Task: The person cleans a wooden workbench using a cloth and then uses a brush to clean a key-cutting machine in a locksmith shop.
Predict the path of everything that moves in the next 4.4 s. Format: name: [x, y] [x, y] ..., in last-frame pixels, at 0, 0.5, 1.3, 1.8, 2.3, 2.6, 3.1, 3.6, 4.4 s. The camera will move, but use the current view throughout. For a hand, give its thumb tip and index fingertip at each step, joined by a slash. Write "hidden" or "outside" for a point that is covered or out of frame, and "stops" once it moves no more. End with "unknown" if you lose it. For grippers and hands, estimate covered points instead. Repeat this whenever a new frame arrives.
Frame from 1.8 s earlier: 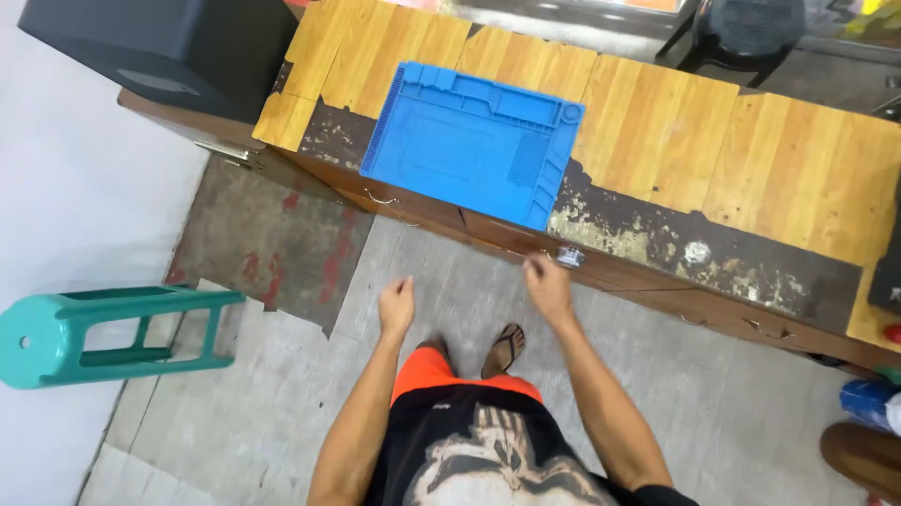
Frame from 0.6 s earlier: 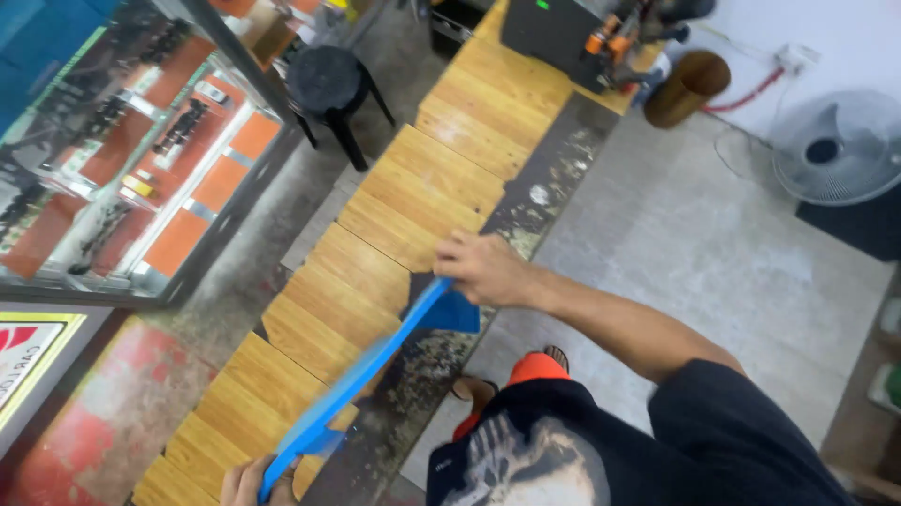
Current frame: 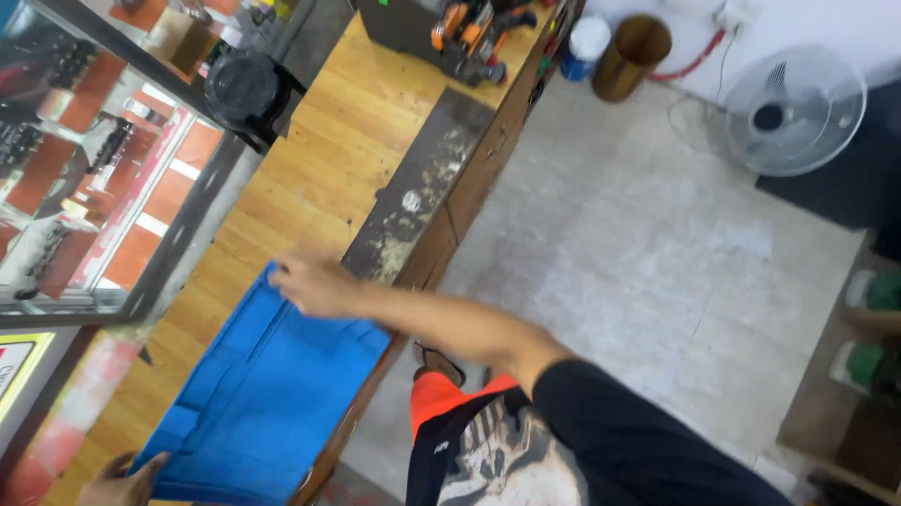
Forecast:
blue silicone work mat: [265, 396] [324, 309] stops
left hand: [166, 452]/[142, 461] [426, 284]/[428, 280] [574, 84]/[577, 88] outside outside outside [567, 52]/[574, 53] [597, 19]/[615, 21] outside
right hand: [281, 286]/[273, 284] [527, 209]/[525, 212] outside outside outside outside outside outside outside

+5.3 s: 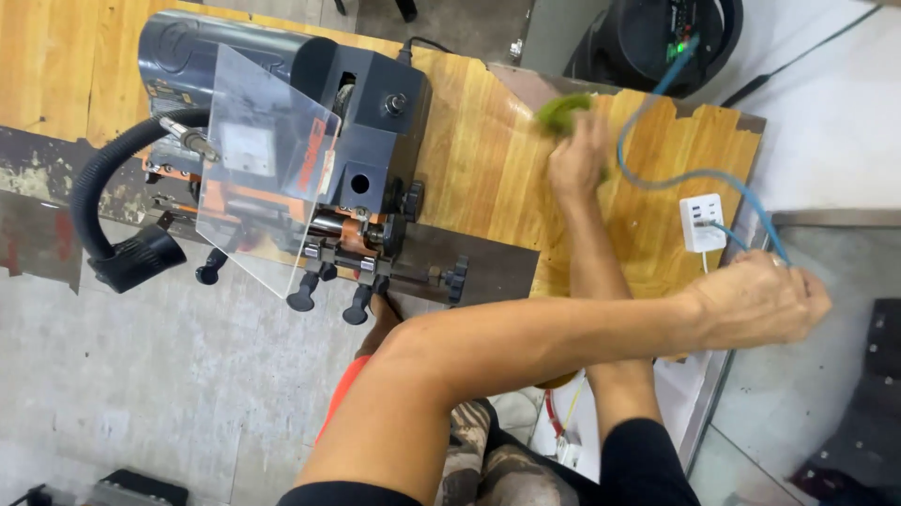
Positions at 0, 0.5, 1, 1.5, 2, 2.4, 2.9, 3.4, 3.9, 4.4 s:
green cloth: [567, 119] [562, 88] [531, 84] [495, 106] [514, 184] [537, 250] [529, 193] [527, 259] [455, 260] [472, 201]
blue cable: [711, 176] [673, 189] [641, 193] [615, 236] [587, 289] [578, 295] stops
left hand: [767, 270]/[795, 275] [745, 294]/[755, 307] [698, 291]/[718, 302] [700, 285]/[716, 280] [652, 311]/[666, 299] [623, 340]/[641, 319] [335, 352]/[329, 359] [247, 412]/[248, 418] [244, 340]/[248, 341] [268, 390]/[271, 392]
right hand: [574, 142]/[576, 110] [579, 110]/[576, 78] [542, 93]/[529, 72] [491, 106]/[483, 92] [511, 208]/[507, 184] [534, 265]/[544, 251] [505, 210]/[525, 205] [519, 263]/[542, 261] [455, 274]/[475, 276] [449, 213]/[461, 200]

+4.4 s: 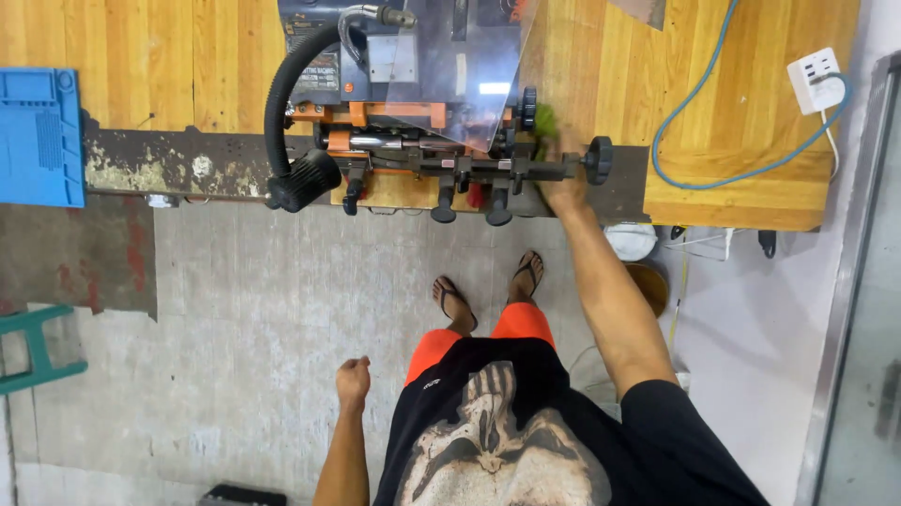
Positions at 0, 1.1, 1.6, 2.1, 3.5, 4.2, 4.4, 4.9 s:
green cloth: [545, 129] [619, 41] [598, 155] [615, 268] outside outside outside outside
left hand: [365, 356]/[366, 360] [442, 301]/[441, 292] [493, 238]/[494, 234] [511, 256]/[513, 250] outside outside outside outside
right hand: [535, 132]/[545, 118] [589, 103]/[578, 83] [591, 178]/[594, 163] [587, 257]/[594, 253] outside outside outside outside

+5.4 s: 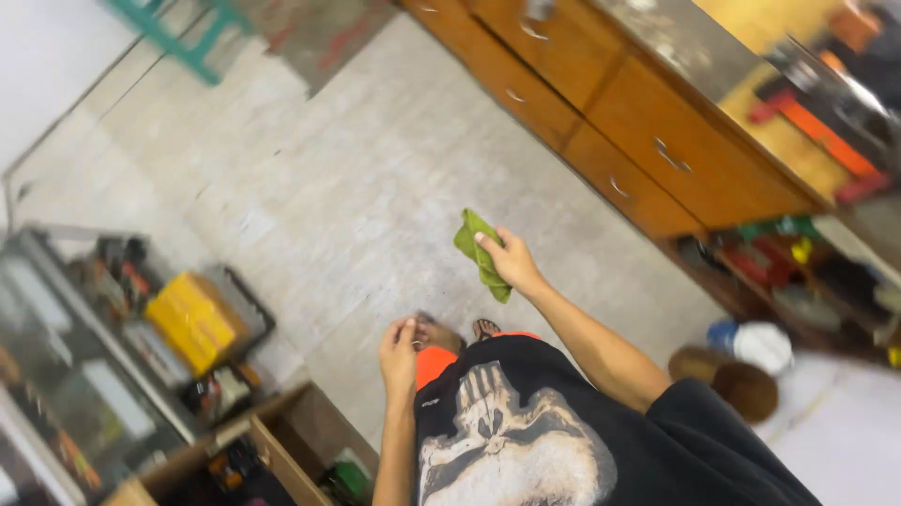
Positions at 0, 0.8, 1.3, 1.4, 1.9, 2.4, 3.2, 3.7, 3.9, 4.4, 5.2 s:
blue silicone work mat: outside outside outside outside outside outside outside outside outside [707, 101] outside
green cloth: [480, 250] [652, 115] outside outside outside stops
left hand: [413, 322]/[417, 319] [555, 112]/[554, 120] [540, 3]/[543, 17] outside/[529, 2] outside outside outside outside outside outside outside
right hand: [478, 239]/[482, 244] [651, 118]/[663, 109] outside outside outside outside outside outside outside [763, 189]/[768, 195] outside

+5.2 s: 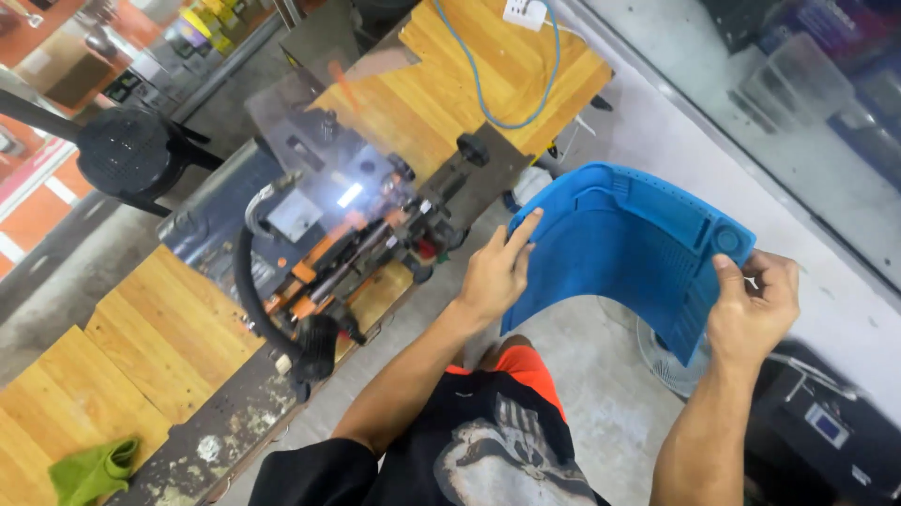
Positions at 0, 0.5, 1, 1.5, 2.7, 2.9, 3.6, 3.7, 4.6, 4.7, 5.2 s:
blue silicone work mat: [619, 246] [584, 64] [493, 55] [475, 41] [462, 34] [469, 16] [462, 35] [452, 65] [464, 37] stops
blue cable: [507, 125] [507, 125] [507, 125] [507, 125] [507, 125] [556, 64] outside outside [558, 1] outside outside
white power strip: [525, 11] [525, 11] [525, 11] [525, 11] [525, 11] [525, 11] [525, 11] [525, 11] [539, 2] [535, 7] outside
left hand: [529, 247]/[536, 212] [513, 108]/[519, 86] [396, 106]/[396, 88] [369, 87]/[371, 65] [456, 17]/[451, 25] [442, 3]/[436, 12] outside/[449, 11] [470, 22]/[450, 34] [529, 12]/[526, 15] outside outside
right hand: [721, 256]/[734, 268] [627, 44]/[642, 35] outside outside [543, 49]/[528, 36] [537, 120]/[523, 112] [586, 1]/[581, 3] outside [552, 35]/outside [546, 38]/outside outside

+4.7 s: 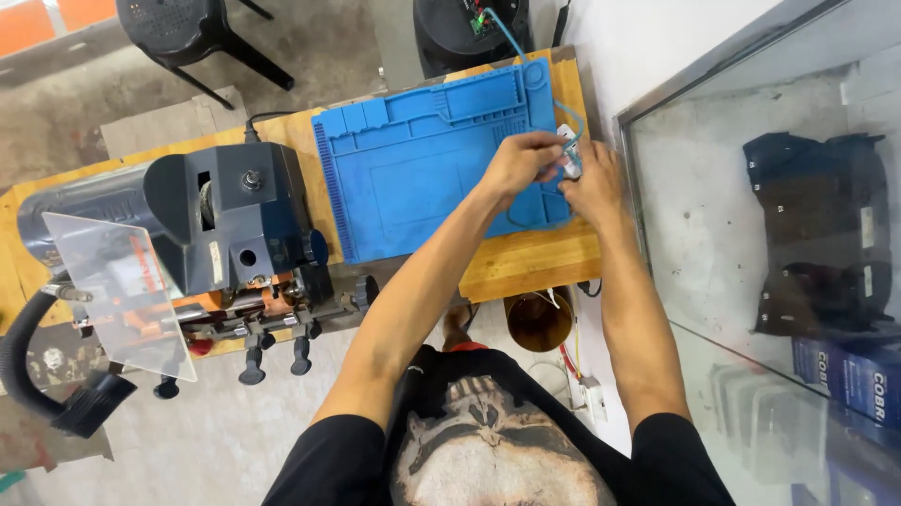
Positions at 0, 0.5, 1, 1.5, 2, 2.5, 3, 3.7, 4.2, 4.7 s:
blue silicone work mat: [439, 162] [439, 162] [439, 163] [455, 156] [486, 134] [475, 113] [475, 113] hidden hidden hidden
blue cable: [563, 155] [480, 137] [445, 241] [445, 241] [445, 241] [445, 241] [445, 241] hidden hidden hidden
white power strip: [569, 152] [594, 135] [536, 167] [536, 167] [536, 167] [536, 167] hidden hidden hidden hidden
left hand: [559, 149]/[566, 141] [476, 122]/[480, 110] [392, 207]/[351, 200] [380, 205]/[346, 197] [420, 206]/[389, 191] [415, 373]/[416, 381] [305, 468]/[306, 463] outside/[176, 504] outside outside
right hand: [563, 187]/[581, 138] [573, 163]/[617, 129] [550, 157]/[560, 151] [571, 154]/[578, 153] [598, 137]/[596, 137] [510, 276]/[509, 280] [326, 408]/[323, 404] outside outside outside

